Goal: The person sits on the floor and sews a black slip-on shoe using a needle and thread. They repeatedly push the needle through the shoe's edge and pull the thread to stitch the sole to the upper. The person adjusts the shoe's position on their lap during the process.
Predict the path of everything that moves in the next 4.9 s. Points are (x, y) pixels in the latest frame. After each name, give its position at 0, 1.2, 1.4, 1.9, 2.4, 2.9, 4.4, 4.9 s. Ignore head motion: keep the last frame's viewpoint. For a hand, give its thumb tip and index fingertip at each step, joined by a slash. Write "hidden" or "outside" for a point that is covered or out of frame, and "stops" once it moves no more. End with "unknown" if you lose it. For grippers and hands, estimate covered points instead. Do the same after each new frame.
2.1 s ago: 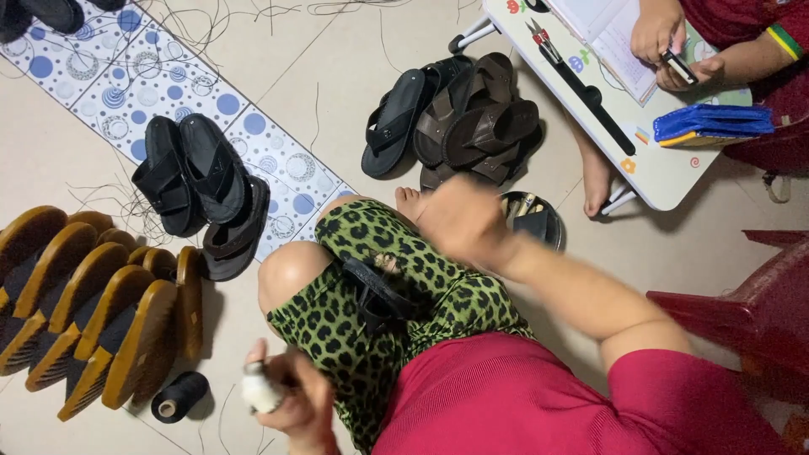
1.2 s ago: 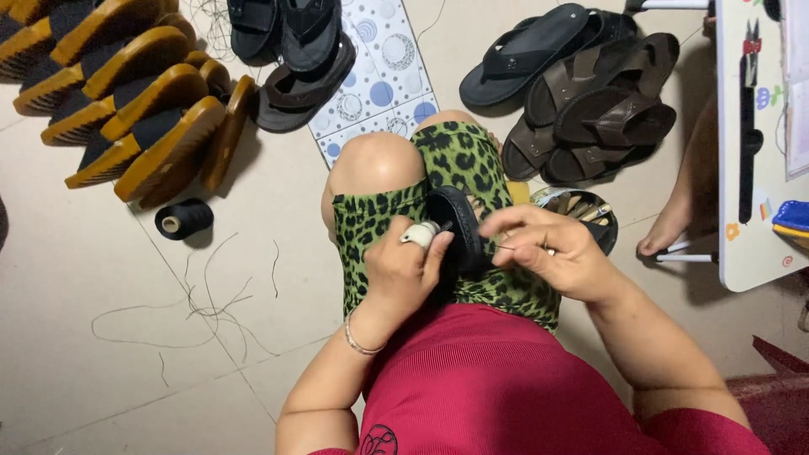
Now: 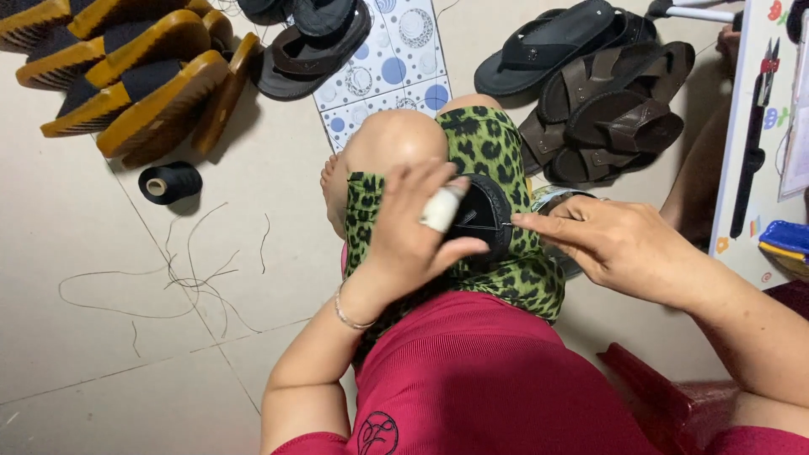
black stitching thread: (473, 226) (471, 229) (474, 230) (493, 216) (509, 216) hidden hidden (494, 213)
left hand: (491, 251)/(462, 178) (484, 287)/(483, 285) (470, 278)/(473, 270) (493, 244)/(499, 211) (478, 220)/(484, 191) (458, 200)/(460, 184) (500, 257)/(493, 193) (463, 202)/(464, 206)
right hand: (555, 243)/(518, 219) (526, 225)/(519, 201) (524, 227)/(516, 200) (519, 227)/(506, 207) (547, 218)/(539, 236) (555, 206)/(540, 218) (528, 225)/(521, 231) (581, 147)/(567, 196)

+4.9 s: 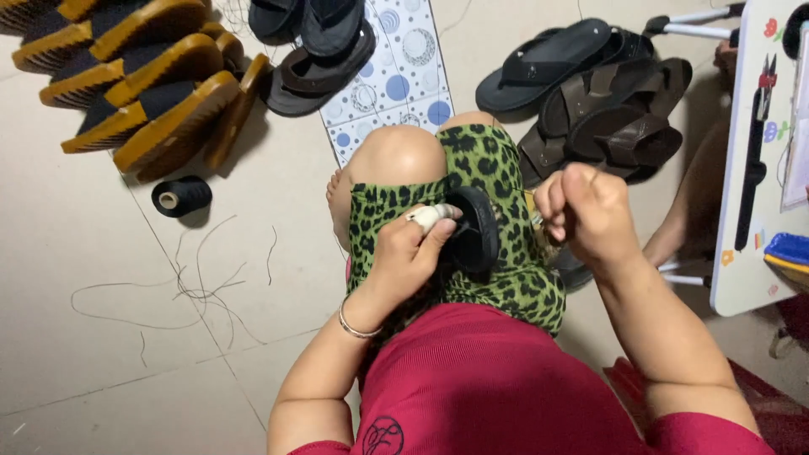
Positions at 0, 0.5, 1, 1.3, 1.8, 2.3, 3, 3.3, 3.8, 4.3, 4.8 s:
black flip-flop sandal: (470, 231) (474, 233) (477, 231) (481, 232) (468, 223) (481, 235) (454, 233) (439, 239) stops
sewing awl needle: hidden hidden (500, 232) (501, 231) (503, 230) (554, 228) (535, 241) hidden hidden hidden hidden
black stitching thread: (487, 230) (317, 209) (330, 204) (330, 204) hidden hidden (495, 245) (469, 241) (449, 244) (443, 253) (501, 245)
left hand: (457, 218)/(459, 222) (262, 199)/(257, 214) (489, 253)/(465, 190) (500, 250)/(475, 197) (484, 277)/(484, 275) (486, 251)/(487, 224) (448, 239)/(449, 216) (466, 249)/(469, 226) (417, 281)/(425, 289) (263, 181)/(306, 192) (509, 260)/(514, 239)
right hand: (572, 167)/(560, 213) (551, 247)/(519, 209) (548, 246)/(502, 227) (559, 250)/(510, 221) (529, 242)/(516, 217) (600, 259)/(525, 230) (513, 253)/(503, 261) (477, 249)/(469, 249) (634, 140)/(648, 119) (541, 257)/(522, 303) (501, 261)/(481, 250)

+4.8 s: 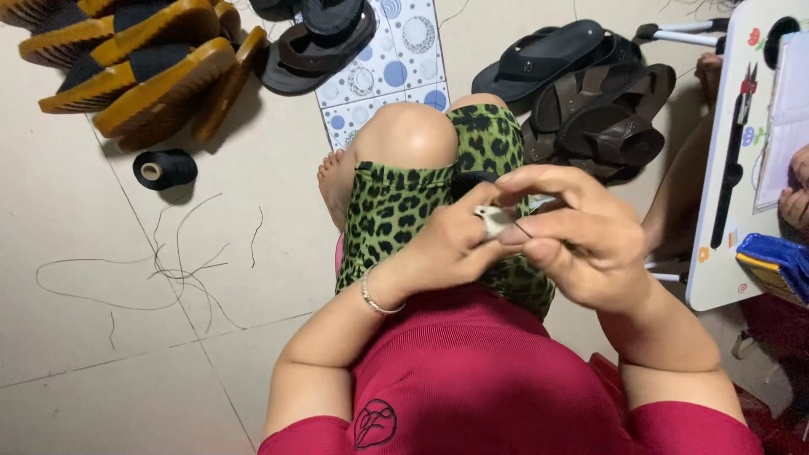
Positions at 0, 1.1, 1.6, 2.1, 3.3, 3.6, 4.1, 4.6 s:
black flip-flop sandal: (474, 190) (474, 190) (494, 207) (494, 201) (501, 185) (509, 185) (504, 186) (523, 175)
sewing awl needle: hidden (588, 206) (520, 226) (518, 223) (525, 231) (526, 229) (602, 239) (593, 225)
black stitching thread: (520, 229) (469, 211) (505, 218) hidden hidden hidden hidden (511, 207)
left hand: (523, 247)/(527, 227) (401, 201)/(388, 193) (511, 240)/(503, 177) (514, 237)/(507, 173) (495, 241)/(500, 208) (499, 238)/(503, 205) (486, 230)/(486, 201) (440, 187)/(446, 162)
right hand: (525, 241)/(503, 231) (584, 217)/(587, 173) (556, 251)/(527, 221) (549, 241)/(529, 217) (555, 246)/(523, 212) (567, 247)/(528, 205) (641, 266)/(608, 216) (563, 225)/(548, 224)

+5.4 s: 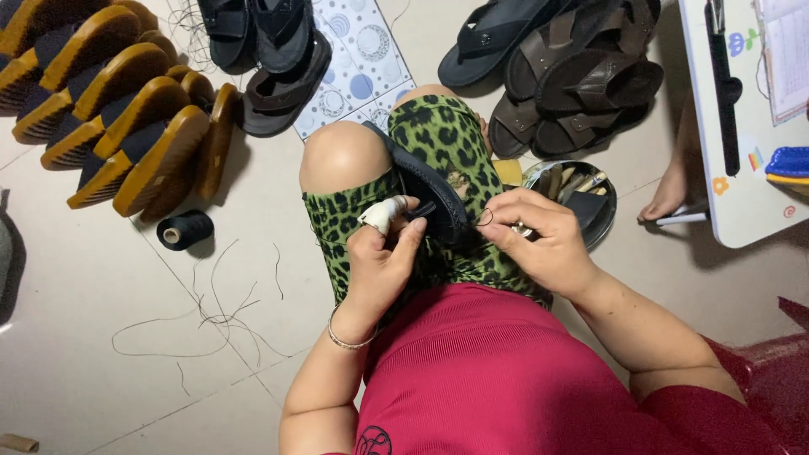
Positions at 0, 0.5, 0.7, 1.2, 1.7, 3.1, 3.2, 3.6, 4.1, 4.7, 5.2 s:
black flip-flop sandal: (430, 192) (429, 193) (445, 175) (445, 175) (445, 175) (445, 175) (445, 175) (445, 175) (445, 175) (447, 207) (444, 197)
sewing awl needle: (521, 230) (512, 233) (516, 232) (489, 237) (479, 242) (488, 247) (493, 242) (503, 243) (514, 244) (525, 246) (542, 252)
black stitching thread: (484, 219) (452, 236) (455, 224) (431, 228) (446, 239) (432, 235) (434, 234) (439, 238) (445, 243) (417, 229) (495, 239)
left hand: (420, 221)/(414, 204) (413, 219)/(409, 201) (411, 221)/(404, 202) (413, 240)/(407, 224) (419, 240)/(420, 228) (408, 232)/(406, 212) (404, 228)/(403, 208) (421, 272)/(379, 286) (237, 231)/(258, 210) (265, 221)/(313, 246) (429, 234)/(435, 212)
right hand: (482, 226)/(481, 226) (471, 239)/(476, 225) (478, 232)/(481, 234) (459, 234)/(444, 221) (452, 240)/(454, 234) (455, 248)/(456, 241) (458, 247)/(461, 243) (709, 84)/(710, 84) (501, 245)/(494, 246) (490, 249)/(485, 210) (502, 243)/(482, 247)

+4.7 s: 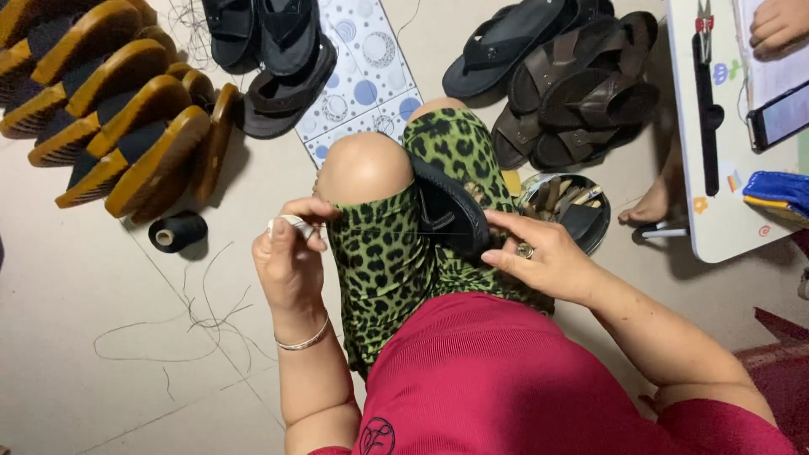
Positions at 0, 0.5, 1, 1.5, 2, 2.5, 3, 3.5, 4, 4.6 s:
black flip-flop sandal: (450, 212) (455, 202) (464, 188) (451, 200) (447, 203) (450, 202) (455, 194) (452, 191) (438, 190) (451, 182)
sewing awl needle: (523, 252) (546, 258) (564, 225) (581, 196) (596, 169) (486, 226) (494, 219) (535, 215) (469, 218) (476, 218)
black stitching thread: (423, 233) (500, 244) (491, 283) (496, 241) (302, 246) (460, 229) hidden hidden hidden hidden
left hand: (276, 221)/(321, 246) (436, 238)/(442, 217) (474, 309)/(462, 287) (460, 223)/(439, 236) (232, 239)/(249, 250) (476, 252)/(439, 188) (483, 236)/(453, 177) (483, 232)/(455, 176) (474, 232)/(450, 186) (459, 234)/(457, 215)
right hand: (490, 254)/(486, 216) (509, 248)/(488, 252) (517, 281)/(501, 291) (534, 176)/(525, 205) (573, 190)/(581, 128) (527, 241)/(487, 220) (535, 231)/(492, 212) (539, 233)/(496, 213) (484, 220)/(483, 208) (494, 223)/(485, 211)

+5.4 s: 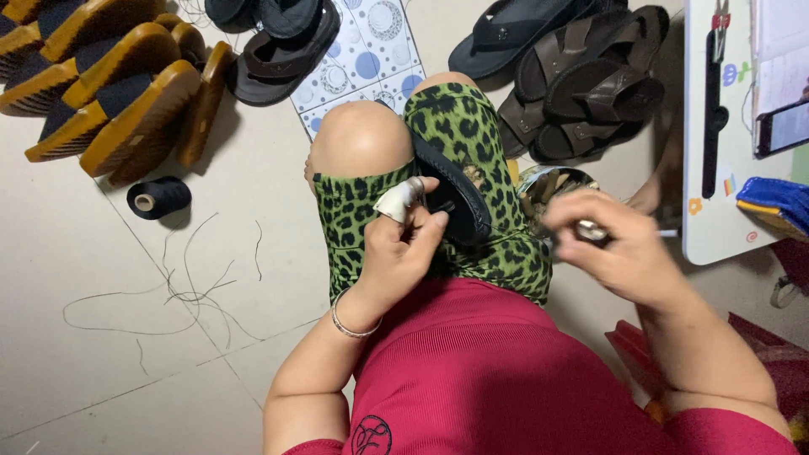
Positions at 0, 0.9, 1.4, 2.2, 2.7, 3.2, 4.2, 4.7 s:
sewing awl needle: (589, 231) (569, 215) (559, 207) hidden hidden (509, 238) (528, 185) (538, 159)
black stitching thread: (506, 231) (456, 235) (518, 203) (444, 220) (447, 217) (457, 219) (436, 217) (425, 216)
left hand: (439, 216)/(434, 184) (431, 269)/(402, 278) (422, 252)/(408, 241) (434, 252)/(439, 259) (431, 275)/(448, 268) (451, 235)/(428, 253) (425, 223)/(460, 209) (280, 179)/(314, 166)
right hand: (552, 252)/(549, 245) (752, 80)/(751, 82) (529, 205)/(526, 216) (469, 233)/(456, 222) (462, 229)/(454, 225) (473, 229)/(464, 222) (500, 213)/(493, 184) (525, 158)/(522, 206)

